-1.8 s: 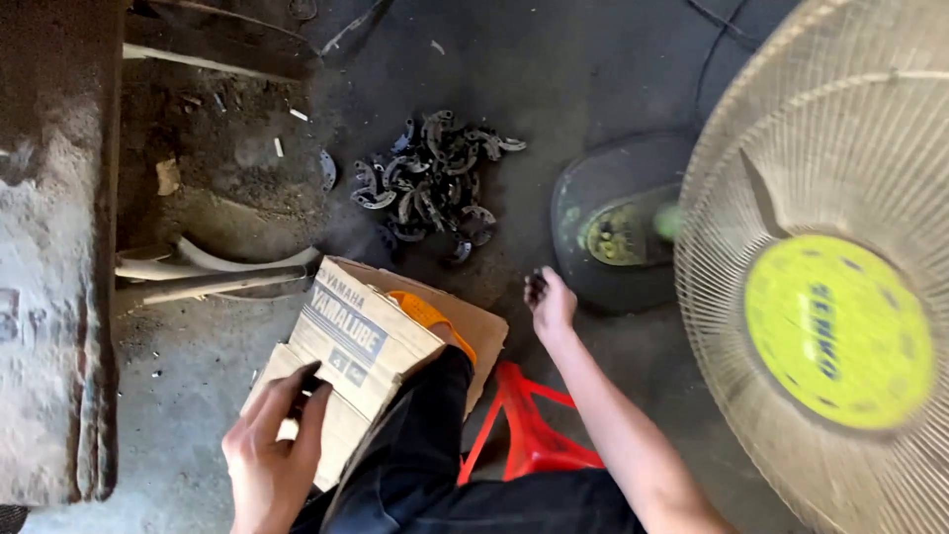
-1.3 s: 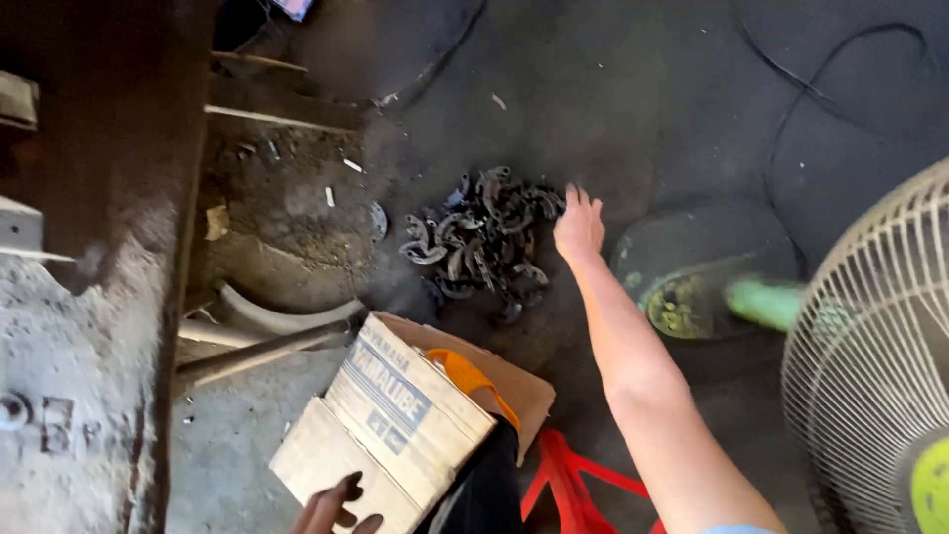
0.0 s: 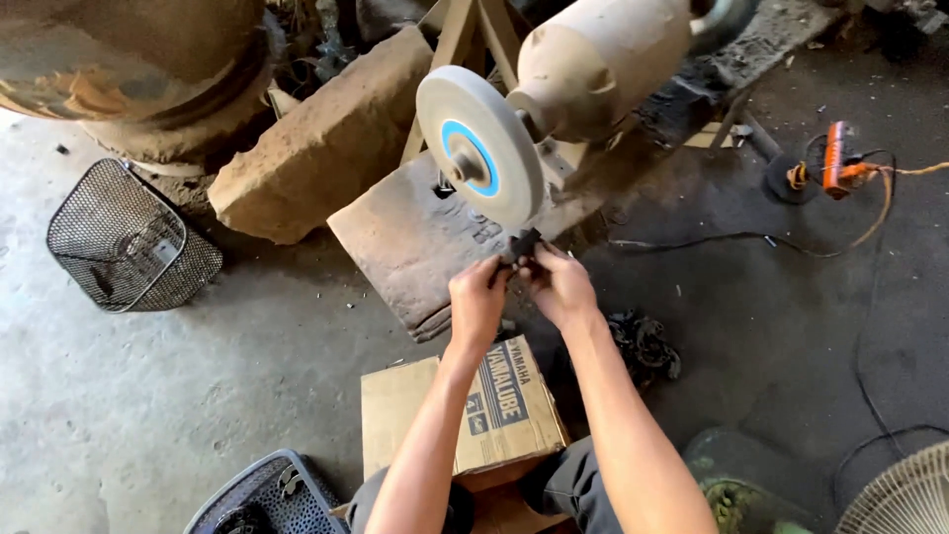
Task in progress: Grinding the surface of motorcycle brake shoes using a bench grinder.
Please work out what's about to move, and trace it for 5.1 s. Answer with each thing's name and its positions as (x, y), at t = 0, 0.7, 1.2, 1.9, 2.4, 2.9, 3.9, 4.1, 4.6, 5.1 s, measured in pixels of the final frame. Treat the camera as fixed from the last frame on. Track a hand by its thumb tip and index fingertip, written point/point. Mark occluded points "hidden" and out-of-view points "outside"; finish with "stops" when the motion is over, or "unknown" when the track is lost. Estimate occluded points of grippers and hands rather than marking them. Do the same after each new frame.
dark curved brake shoe: (520, 246) (535, 257) (644, 271) hidden hidden hidden hidden hidden hidden hidden
curved metal brake shoe: hidden hidden hidden (652, 342) (654, 326) (553, 271) (483, 250) (482, 249) (476, 253) (469, 253)
left hand: (501, 270)/(504, 259) (511, 281)/(518, 266) (556, 306)/(539, 310) (564, 342)/(555, 329) (568, 338)/(560, 324) (532, 307)/(531, 302) (469, 245)/(474, 251) (468, 241)/(475, 244) (465, 254)/(470, 253) (457, 258)/(463, 258)
right hand: (537, 241)/(535, 242) (552, 246)/(541, 232) (642, 257)/(642, 260) (654, 349)/(655, 335) (650, 325)/(656, 324) (550, 273)/(558, 260) (500, 241)/(503, 244) (502, 241)/(503, 245) (495, 241)/(497, 244) (488, 242)/(488, 240)

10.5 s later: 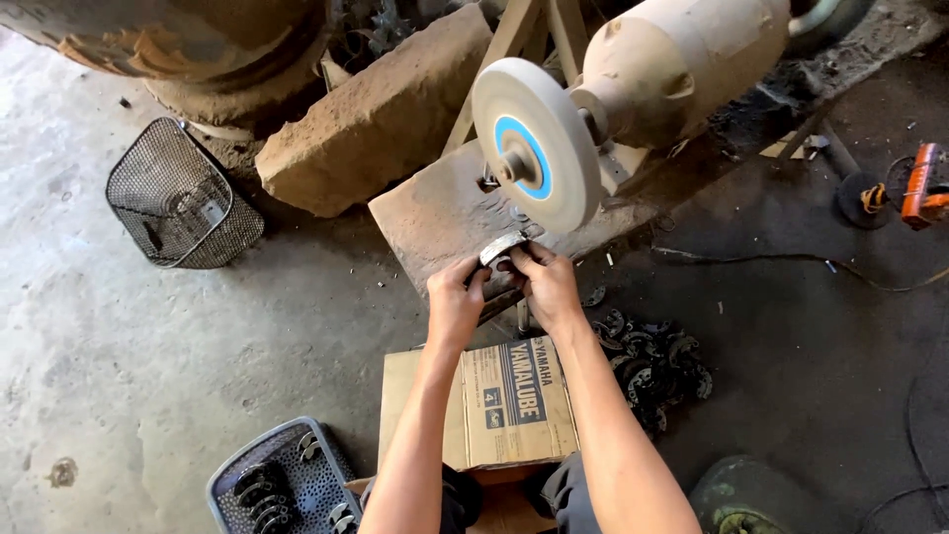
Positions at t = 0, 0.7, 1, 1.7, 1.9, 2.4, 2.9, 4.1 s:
curved metal brake shoe: (503, 249) (515, 247) (512, 239) (517, 243) (516, 242) (514, 244) (524, 247) (528, 243)
left hand: (484, 267)/(490, 262) (500, 256)/(506, 250) (497, 265)/(501, 257) (501, 263)/(505, 255) (503, 264)/(505, 257) (500, 256)/(503, 250) (508, 263)/(507, 258) (517, 265)/(520, 263)
right hand: (511, 246)/(510, 241) (534, 238)/(529, 239) (522, 237)/(519, 236) (529, 241)/(527, 238) (527, 241)/(525, 239) (534, 242)/(529, 242) (538, 247)/(541, 245) (543, 236)/(542, 237)

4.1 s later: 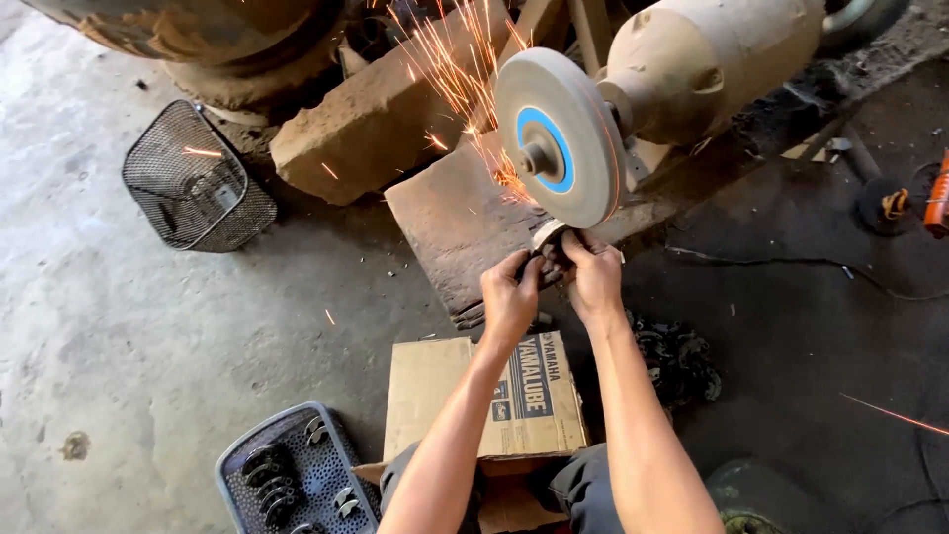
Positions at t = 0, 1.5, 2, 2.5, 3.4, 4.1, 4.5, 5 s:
curved metal brake shoe: (549, 236) (553, 242) (575, 238) (575, 238) (539, 238) (535, 238) (520, 234) (538, 232)
left hand: (537, 258)/(540, 256) (531, 258)/(535, 254) (557, 244)/(563, 245) (560, 232)/(565, 231) (519, 259)/(523, 253) (522, 233)/(524, 241) (505, 256)/(505, 256) (521, 257)/(527, 262)
right hand: (564, 229)/(563, 231) (565, 239)/(565, 240) (597, 226)/(594, 231) (600, 219)/(596, 222) (552, 239)/(552, 234) (555, 223)/(552, 224) (532, 232)/(533, 227) (550, 230)/(549, 226)

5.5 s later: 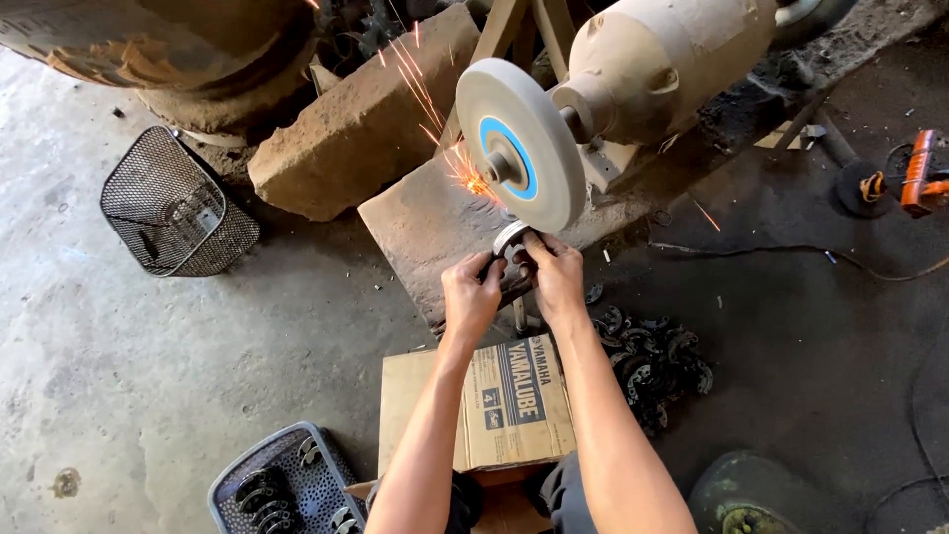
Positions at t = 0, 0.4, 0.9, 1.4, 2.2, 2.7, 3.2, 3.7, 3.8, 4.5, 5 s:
curved metal brake shoe: (512, 237) (503, 239) (513, 237) (506, 241) (515, 240) (501, 240) (493, 238) (555, 242) (548, 240) (557, 237) (534, 242)
left hand: (497, 259)/(502, 260) (489, 263)/(490, 264) (498, 253)/(504, 249) (492, 256)/(494, 257) (499, 264)/(499, 268) (489, 257)/(492, 257) (477, 260)/(479, 259) (537, 249)/(541, 246) (531, 254)/(535, 249) (535, 239)/(541, 246) (525, 262)/(531, 260)
right hand: (525, 232)/(522, 233) (514, 240)/(513, 237) (531, 237)/(527, 236) (523, 242)/(520, 241) (527, 245)/(527, 241) (519, 238)/(517, 236) (505, 241)/(503, 240) (574, 231)/(571, 231) (565, 227)/(562, 227) (580, 239)/(572, 248) (547, 229)/(546, 237)

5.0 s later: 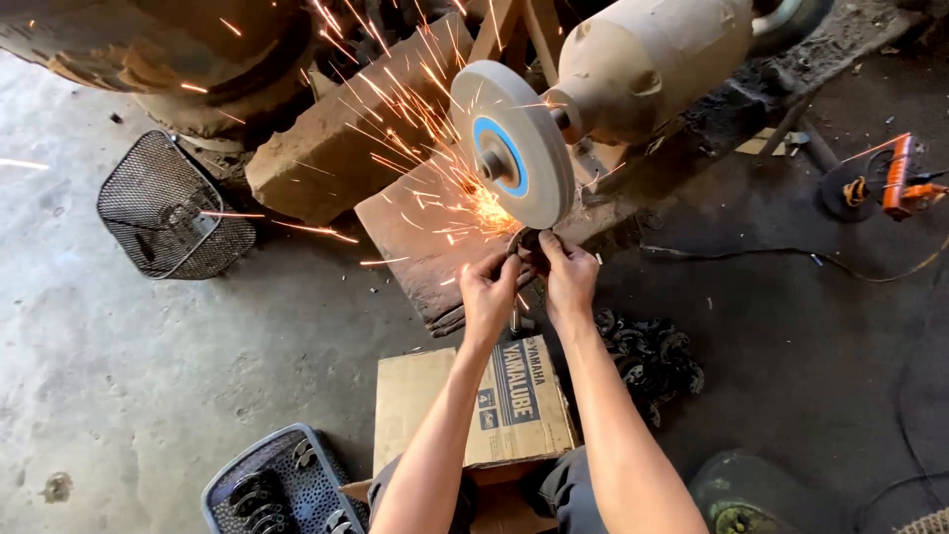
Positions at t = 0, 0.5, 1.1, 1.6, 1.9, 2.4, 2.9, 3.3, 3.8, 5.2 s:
curved metal brake shoe: (526, 242) (519, 246) (529, 241) (503, 261) (438, 336) (362, 462) (288, 442) (276, 478) (277, 468) hidden
left hand: (518, 261)/(524, 260) (500, 268)/(506, 264) (512, 247)/(516, 235) (486, 283)/(489, 278) (449, 378)/(442, 355) (392, 501)/(377, 484) (319, 459)/(304, 458) (294, 470)/(292, 472) (288, 452)/(286, 459) (605, 379)/(600, 365)
right hand: (540, 229)/(538, 237) (535, 243)/(530, 246) (547, 234)/(547, 234) (512, 248)/(507, 250) (439, 316)/(433, 324) (363, 438)/(353, 445) (292, 453)/(283, 450) (249, 466)/(235, 457) (247, 457)/(243, 443) (654, 333)/(663, 317)

